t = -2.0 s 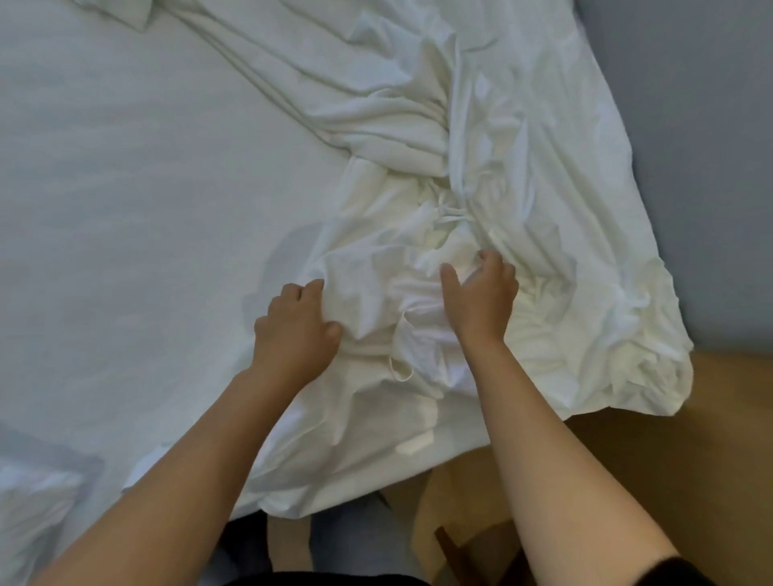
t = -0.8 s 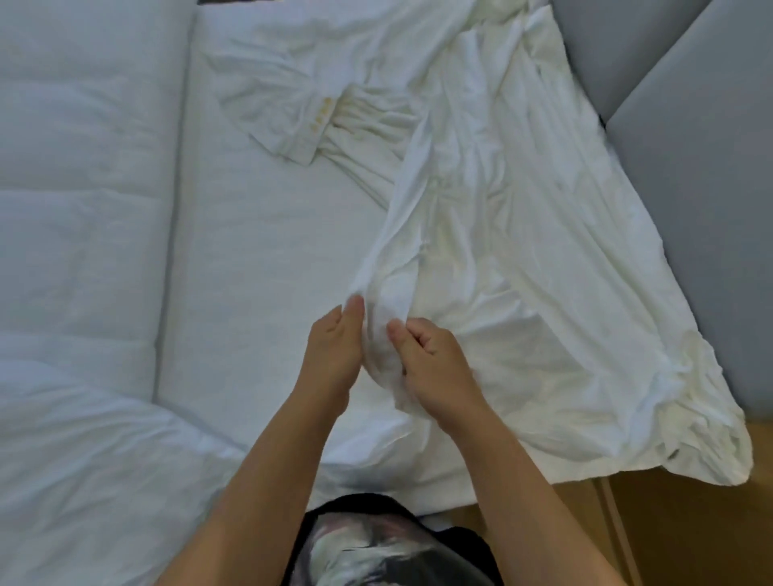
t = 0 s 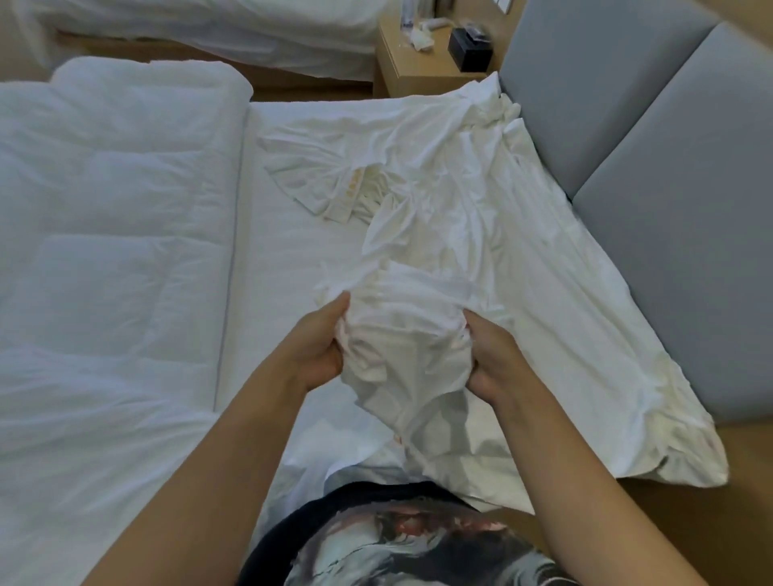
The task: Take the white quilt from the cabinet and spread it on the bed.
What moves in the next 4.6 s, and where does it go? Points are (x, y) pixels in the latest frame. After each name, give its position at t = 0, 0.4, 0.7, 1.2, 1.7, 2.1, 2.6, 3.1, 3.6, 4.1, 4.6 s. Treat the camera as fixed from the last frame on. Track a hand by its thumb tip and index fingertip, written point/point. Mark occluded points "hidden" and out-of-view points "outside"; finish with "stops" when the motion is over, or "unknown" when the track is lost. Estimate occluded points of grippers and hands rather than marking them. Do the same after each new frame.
crumpled white duvet cover: (465, 284) (479, 289) (498, 284) (511, 280) (502, 276) (519, 273) (528, 283) (520, 285) (508, 290) (466, 301) (380, 333)
left hand: (351, 288)/(374, 296) (424, 307)/(426, 300) (468, 258)/(467, 264) (428, 297)/(428, 317) (389, 369)/(354, 352) (449, 306)/(461, 308) (480, 269)/(495, 296) (429, 260)/(447, 270) (472, 308)/(483, 328) (327, 280)/(358, 302) (223, 351)/(227, 336)
right hand: (443, 305)/(425, 300) (399, 361)/(440, 335) (495, 309)/(485, 300) (541, 341)/(526, 335) (501, 356)/(499, 350) (459, 352)/(458, 347) (451, 320)/(454, 323) (478, 338)/(470, 340) (437, 358)/(446, 311) (348, 300)/(326, 295) (244, 334)/(248, 299)

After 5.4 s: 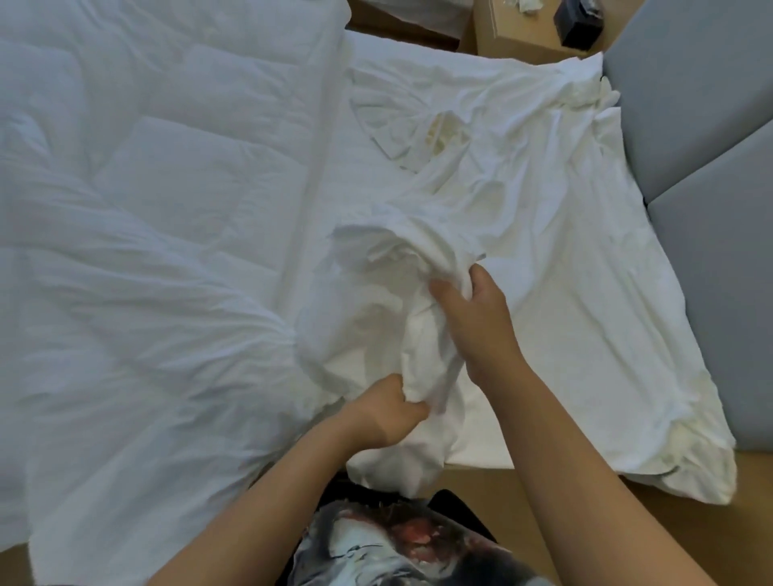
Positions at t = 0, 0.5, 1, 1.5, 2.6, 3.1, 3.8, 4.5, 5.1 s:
crumpled white duvet cover: (519, 266) (558, 423) (469, 433) (160, 429) (50, 401) (5, 445) outside (135, 432) (351, 414)
left hand: (429, 403)/(425, 413) (326, 546)/(365, 511) (261, 499)/(277, 520) outside outside outside outside (66, 419)/(111, 432) (260, 424)/(235, 443)
right hand: (431, 274)/(433, 266) (371, 512)/(388, 552) outside outside (4, 480)/(31, 442) outside outside (55, 491)/(62, 467) (255, 507)/(278, 453)

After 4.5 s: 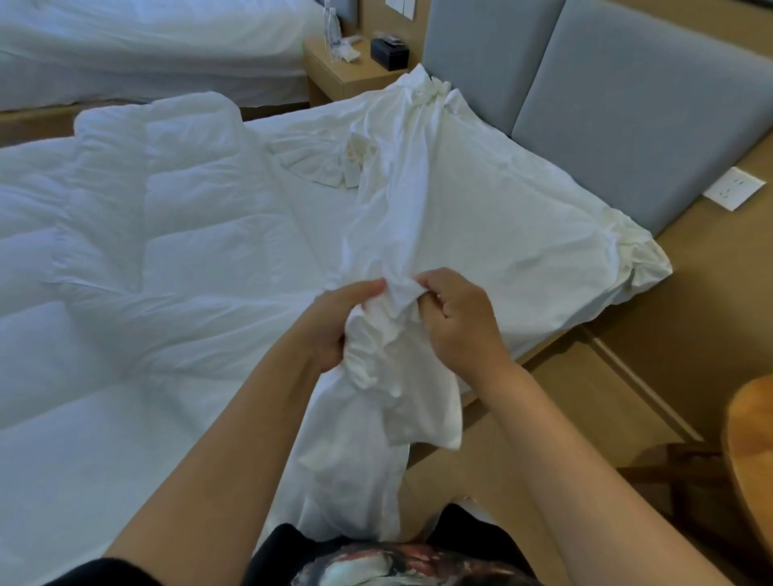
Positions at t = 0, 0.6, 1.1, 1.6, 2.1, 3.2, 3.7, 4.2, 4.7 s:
crumpled white duvet cover: (435, 248) (500, 210) (557, 196) (568, 191) (542, 169) (535, 141) (534, 142) (521, 144) (501, 153)
left hand: (386, 282)/(397, 295) (454, 261)/(460, 257) (537, 202)/(534, 228) (544, 229)/(558, 233) (528, 230)/(531, 228) (550, 190)/(540, 201) (557, 193)/(554, 198) (558, 170)/(543, 205) (552, 204)/(546, 220)
right hand: (421, 289)/(408, 290) (487, 278)/(478, 254) (543, 249)/(521, 245) (561, 254)/(551, 234) (547, 237)/(525, 233) (572, 178)/(573, 185) (549, 196)/(551, 187) (539, 192)/(536, 198) (539, 221)/(547, 224)

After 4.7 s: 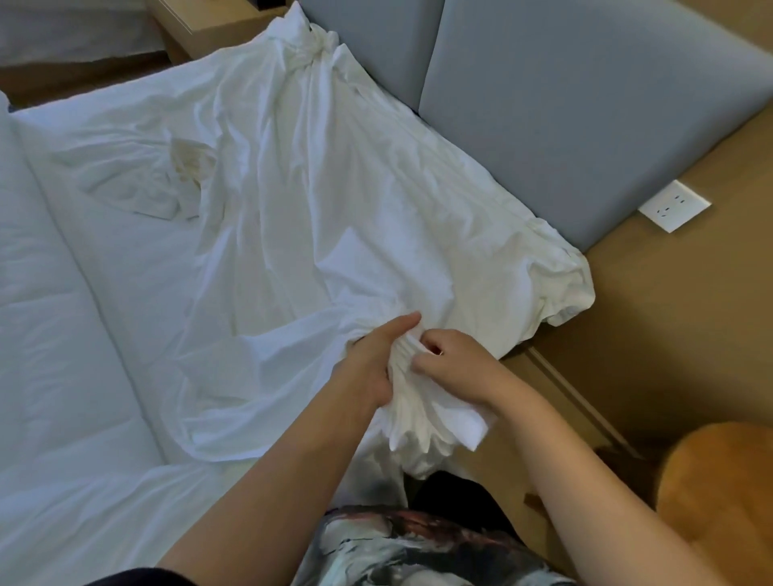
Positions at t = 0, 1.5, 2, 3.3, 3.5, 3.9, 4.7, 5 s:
crumpled white duvet cover: (344, 236) (387, 206) (403, 206) (443, 196) (445, 196) (466, 188) (452, 186) (454, 189)
left hand: (428, 323)/(426, 335) (423, 295)/(419, 297) (442, 277)/(439, 273) (488, 274)/(506, 260) (478, 277)/(499, 265) (511, 211)/(508, 226) (495, 245)/(523, 241) (513, 244)/(493, 245)
right hand: (408, 355)/(419, 363) (409, 319)/(400, 323) (453, 270)/(441, 276) (478, 255)/(469, 263) (477, 285)/(455, 264) (501, 216)/(514, 225) (502, 246)/(499, 255) (539, 206)/(537, 215)

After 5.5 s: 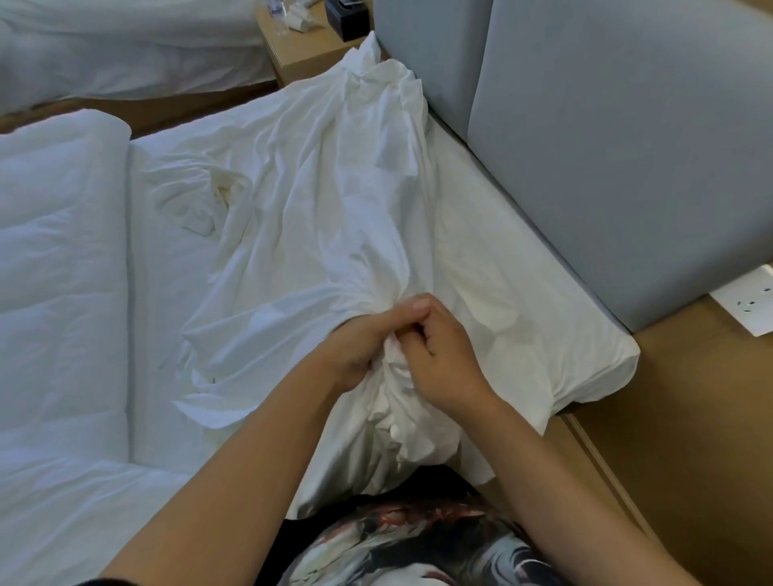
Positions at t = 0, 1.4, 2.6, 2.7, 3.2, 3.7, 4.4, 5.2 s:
crumpled white duvet cover: (344, 266) (328, 268) (329, 261) (329, 260) (316, 256) (320, 259) (313, 255) (319, 315)
left hand: (426, 305)/(435, 326) (392, 306)/(406, 307) (401, 322)/(409, 313) (397, 332)/(403, 322) (406, 334)/(408, 314) (378, 310)/(377, 305) (383, 310)/(382, 303) (352, 408)/(349, 409)
right hand: (400, 313)/(393, 323) (379, 295)/(376, 313) (401, 295)/(384, 284) (421, 314)/(417, 285) (380, 274)/(386, 286) (396, 329)/(387, 315) (372, 281)/(365, 280) (332, 445)/(350, 420)

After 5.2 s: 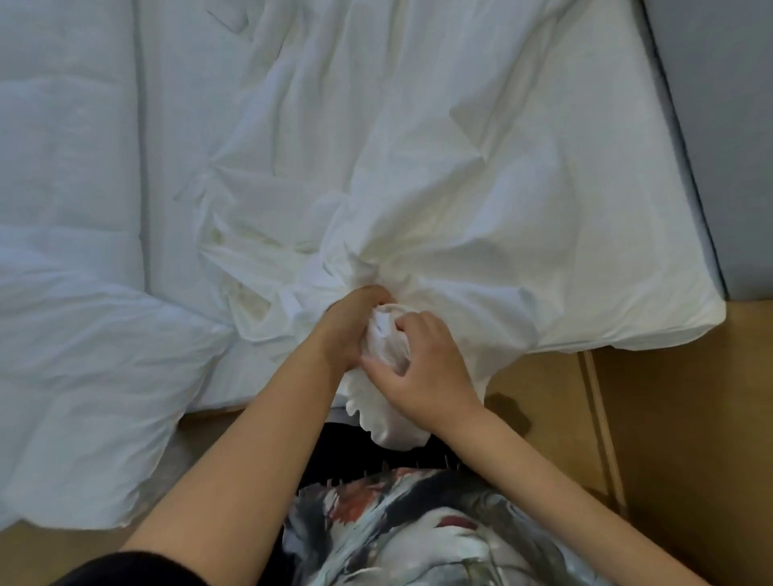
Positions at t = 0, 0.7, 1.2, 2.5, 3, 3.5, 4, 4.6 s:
crumpled white duvet cover: (374, 187) (406, 223) (426, 232) (410, 246) (420, 246) (427, 252) (455, 242) (464, 240)
left hand: (388, 310)/(386, 313) (475, 307)/(480, 307) (470, 320)/(478, 333) (476, 332)/(468, 323) (481, 341)/(485, 337) (490, 361)/(486, 342) (527, 344)/(531, 319) (501, 320)/(503, 302)
right hand: (361, 351)/(386, 326) (415, 380)/(441, 389) (431, 316)/(470, 290) (438, 283)/(449, 283) (443, 274)/(446, 263) (515, 331)/(484, 328) (542, 301)/(535, 309) (529, 281)/(545, 313)

